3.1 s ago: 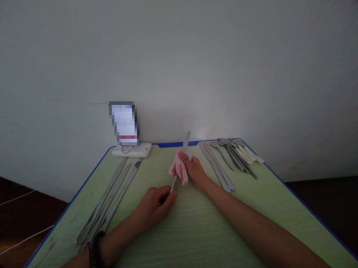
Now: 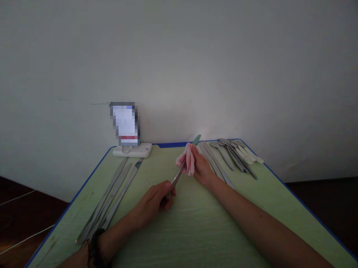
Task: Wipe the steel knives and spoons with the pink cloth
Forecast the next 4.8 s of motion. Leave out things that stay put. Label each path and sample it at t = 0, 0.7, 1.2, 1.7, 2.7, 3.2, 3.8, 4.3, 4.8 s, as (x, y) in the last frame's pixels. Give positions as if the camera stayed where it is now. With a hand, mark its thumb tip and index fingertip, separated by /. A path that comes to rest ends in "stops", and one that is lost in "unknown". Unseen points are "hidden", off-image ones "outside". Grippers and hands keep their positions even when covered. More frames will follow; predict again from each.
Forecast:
steel table knife: (180, 172) (177, 170) (177, 171) (176, 171) (177, 174) (179, 173) (177, 166) (177, 166) (177, 170)
pink cloth: (186, 159) (182, 168) (183, 163) (183, 162) (183, 163) (186, 162) (177, 177) (177, 176) (176, 173)
left hand: (171, 182)/(175, 196) (174, 187)/(168, 198) (175, 189)/(168, 202) (171, 182)/(165, 202) (174, 187)/(167, 206) (174, 186)/(168, 201) (174, 182)/(172, 194) (174, 180)/(171, 196) (174, 183)/(169, 200)
right hand: (191, 144)/(184, 156) (181, 153)/(175, 167) (184, 148)/(179, 162) (187, 148)/(183, 152) (184, 148)/(179, 165) (187, 148)/(183, 159) (171, 173)/(172, 173) (171, 169)/(172, 171) unknown

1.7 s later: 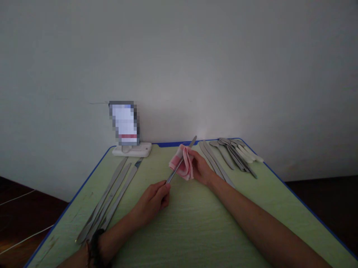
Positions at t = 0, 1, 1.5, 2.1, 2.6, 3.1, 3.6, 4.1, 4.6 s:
steel table knife: (176, 170) (176, 173) (178, 172) (176, 165) (176, 165) (177, 170) (174, 169) (175, 180) (174, 184)
pink cloth: (182, 162) (182, 162) (185, 161) (176, 176) (176, 176) (176, 173) (176, 170) (181, 162) (180, 165)
left hand: (170, 182)/(165, 202) (173, 187)/(166, 205) (174, 186)/(168, 201) (174, 181)/(172, 193) (173, 180)/(170, 196) (173, 183)/(168, 199) (170, 177)/(167, 194) (173, 191)/(169, 198) (172, 192)/(168, 198)
right hand: (186, 148)/(183, 151) (184, 148)/(179, 164) (187, 148)/(183, 159) (171, 173)/(171, 173) (170, 169)/(172, 171) unknown

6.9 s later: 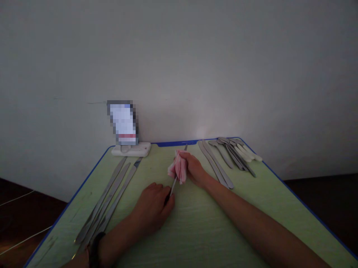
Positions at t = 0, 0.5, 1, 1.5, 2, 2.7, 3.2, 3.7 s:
pink cloth: (178, 167) (186, 159) (188, 160) (175, 169) (184, 161) (180, 163) (173, 171) (184, 159)
left hand: (173, 193)/(168, 202) (175, 196)/(169, 205) (174, 197)/(168, 206) (172, 190)/(167, 202) (175, 198)/(169, 208) (175, 195)/(169, 211) (173, 191)/(167, 207) (175, 196)/(167, 211)
right hand: (180, 151)/(177, 160) (186, 145)/(185, 153) (189, 146)/(188, 151) (174, 154)/(174, 169) (186, 145)/(184, 157) (183, 147)/(182, 158) (175, 153)/(176, 166) (188, 144)/(185, 158)

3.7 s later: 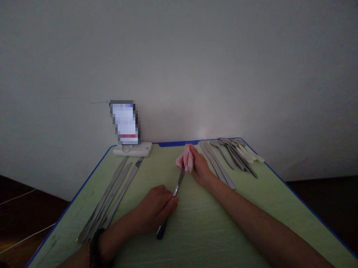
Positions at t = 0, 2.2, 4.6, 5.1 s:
steel table knife: (178, 187) (180, 186) (178, 177) (182, 174)
left hand: (177, 196)/(169, 211) (178, 197)/(174, 205) (175, 189)/(181, 192) (176, 192)/(176, 199)

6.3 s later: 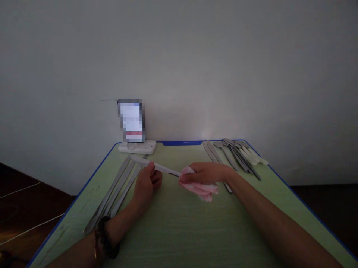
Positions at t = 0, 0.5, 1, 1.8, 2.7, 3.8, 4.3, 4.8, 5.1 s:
steel table knife: (169, 171) (157, 168) (137, 154) (154, 134) (157, 138) (150, 129) (143, 125) (148, 124) (155, 120)
pink cloth: (199, 186) (200, 179) (197, 173) (191, 163) (191, 174) (188, 154) (181, 151) (186, 156) (184, 151)
left hand: (155, 160)/(151, 176) (147, 154)/(145, 173) (136, 132)/(136, 154) (162, 123)/(155, 143) (162, 126)/(155, 147) (154, 114)/(149, 140) (141, 108)/(142, 131) (149, 109)/(150, 130) (170, 122)/(168, 129)
right hand: (179, 181)/(193, 189) (181, 174)/(193, 181) unknown

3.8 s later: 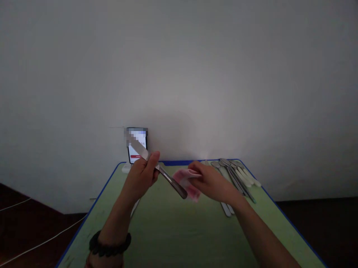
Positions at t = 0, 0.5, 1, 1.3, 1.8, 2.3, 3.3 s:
steel table knife: (156, 165) (151, 161) (155, 161) (160, 156) (164, 158) (188, 173) (190, 179)
pink cloth: (188, 184) (182, 187) (187, 188) (184, 184) (189, 162) (196, 158) (205, 157)
left hand: (160, 152)/(155, 176) (149, 147)/(150, 167) (156, 148)/(156, 165) (173, 159)/(171, 161) (166, 157)/(168, 168) (190, 178)/(188, 190) (183, 190)/(175, 206)
right hand: (192, 180)/(188, 177) (186, 166)/(183, 177) (180, 185)/(183, 190) (178, 177)/(184, 186) (194, 150)/(186, 156) (201, 146)/(192, 150) (211, 147)/(202, 147)

